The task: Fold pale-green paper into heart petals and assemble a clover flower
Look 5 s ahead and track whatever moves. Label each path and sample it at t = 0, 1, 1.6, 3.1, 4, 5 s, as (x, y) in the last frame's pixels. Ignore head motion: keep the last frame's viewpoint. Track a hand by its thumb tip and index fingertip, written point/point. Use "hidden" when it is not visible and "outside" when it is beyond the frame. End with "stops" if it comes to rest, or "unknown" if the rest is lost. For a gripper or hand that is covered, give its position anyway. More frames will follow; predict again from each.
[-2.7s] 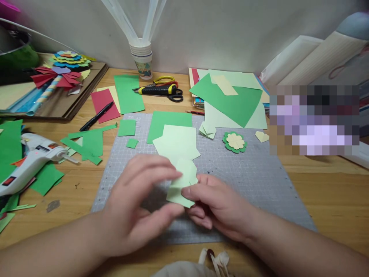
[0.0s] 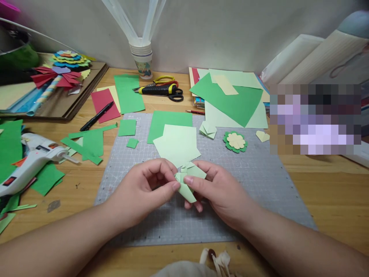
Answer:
pale-green partly folded paper petal: (189, 181) (180, 169) (174, 170) (173, 173) (174, 182) (174, 188)
left hand: (181, 183)/(173, 188) (181, 178)/(173, 159) (184, 178)/(179, 163) (181, 176)/(172, 186) (183, 181)/(175, 190) (180, 186)/(173, 190)
right hand: (182, 176)/(181, 181) (180, 179)/(184, 162) (178, 175)/(187, 184) (180, 174)/(186, 184) (182, 176)/(185, 190) (183, 188)/(191, 192)

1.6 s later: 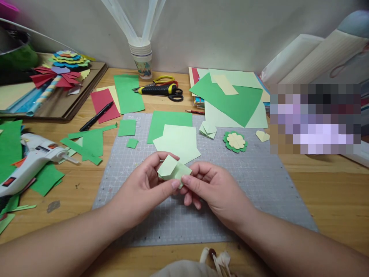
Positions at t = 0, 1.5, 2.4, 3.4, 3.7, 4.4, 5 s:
pale-green partly folded paper petal: (174, 170) (173, 174) (174, 183) (174, 189) (178, 187) (181, 185) (182, 179)
left hand: (184, 178)/(179, 163) (181, 176)/(172, 187) (183, 181)/(175, 190) (180, 187)/(173, 190) (183, 184)/(174, 192) (186, 181)/(175, 191) (188, 181)/(180, 192)
right hand: (179, 176)/(187, 184) (180, 174)/(186, 184) (182, 177)/(185, 191) (183, 189)/(191, 192) (181, 181)/(186, 186) (179, 181)/(187, 187) (181, 177)/(187, 183)

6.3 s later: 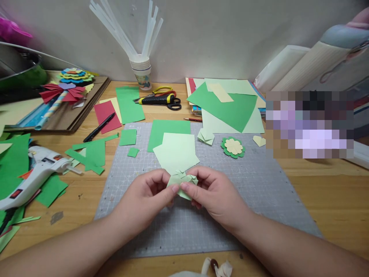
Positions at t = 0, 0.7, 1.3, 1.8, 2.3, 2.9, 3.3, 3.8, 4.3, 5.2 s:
pale-green partly folded paper petal: (182, 185) (182, 193) (183, 194) (183, 195) (187, 191) (184, 204) (183, 194) (183, 193) (179, 191) (183, 190)
left hand: (183, 185)/(172, 197) (173, 183)/(170, 195) (178, 188)/(172, 191) (176, 186)/(171, 195) (177, 185)/(172, 194) (179, 189)/(174, 200) (175, 182)/(174, 187) (176, 189)/(172, 191) (175, 186)/(171, 185) (175, 183)/(168, 185)
right hand: (178, 184)/(184, 186) (179, 192)/(185, 194) (179, 194)/(185, 198) (178, 198)/(185, 198) (179, 193)/(186, 193) (179, 209)/(187, 207) (175, 198)/(181, 200) (191, 169)/(182, 186) (183, 186)/(185, 191) (186, 187)/(185, 182)

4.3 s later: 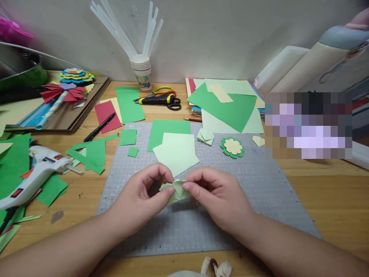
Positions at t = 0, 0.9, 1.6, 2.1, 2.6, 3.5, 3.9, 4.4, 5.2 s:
pale-green partly folded paper petal: (178, 191) (182, 189) (174, 196) (174, 196) (171, 195) (170, 189) (171, 187) (171, 188) (175, 190)
left hand: (174, 186)/(171, 185) (174, 182)/(168, 185) (179, 190)/(174, 195) (181, 192)/(176, 195) (181, 194)/(179, 200) (178, 187)/(178, 189) (176, 186)/(175, 188) (176, 187)/(175, 191) (160, 197)/(179, 211)
right hand: (183, 185)/(184, 191) (185, 186)/(184, 181) (177, 192)/(183, 192) (178, 190)/(185, 192) (177, 194)/(185, 195) (181, 189)/(182, 190) (184, 187)/(182, 189) (184, 188)/(182, 196) (182, 186)/(182, 199)

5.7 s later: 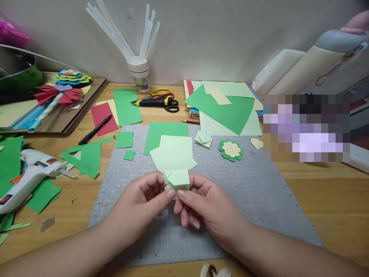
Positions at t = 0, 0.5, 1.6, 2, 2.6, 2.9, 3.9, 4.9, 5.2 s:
pale-green partly folded paper petal: (176, 183) (174, 199) (174, 196) (174, 197) (174, 197) (175, 197) (181, 187) stops
left hand: (181, 190)/(175, 197) (179, 204)/(171, 203) (174, 195)/(166, 196) (173, 196)/(165, 196) (174, 197)/(165, 197) (174, 197)/(165, 197) (173, 187)/(164, 194) (176, 188)/(164, 200) (175, 186)/(162, 201)
right hand: (174, 189)/(179, 196) (174, 190)/(176, 203) (174, 194)/(177, 212) (174, 195)/(178, 213) (174, 196)/(178, 214) (173, 197)/(178, 216) (175, 195)/(179, 208) (175, 191)/(179, 208) (174, 191)/(178, 208)

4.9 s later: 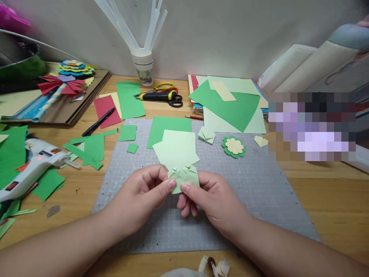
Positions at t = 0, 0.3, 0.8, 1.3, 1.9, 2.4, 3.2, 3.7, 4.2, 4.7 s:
pale-green partly folded paper petal: (183, 178) (183, 179) (189, 177) (186, 177) (186, 174) (184, 175) (183, 174) (175, 182) (172, 182) (181, 191)
left hand: (180, 180)/(167, 191) (179, 178)/(165, 192) (163, 167)/(159, 187) (183, 186)/(170, 206) (179, 178)/(168, 199) (189, 184)/(176, 198) (180, 175)/(166, 183) (178, 177)/(169, 182) (180, 181)/(169, 185) (184, 185)/(177, 190)
right hand: (178, 183)/(181, 200) (178, 183)/(181, 200) (184, 180)/(185, 200) (180, 181)/(181, 194) (182, 179)/(183, 192) (179, 180)/(181, 192) (183, 173)/(186, 186) (175, 182)/(189, 193) (180, 177)/(187, 193) (183, 177)/(187, 188)

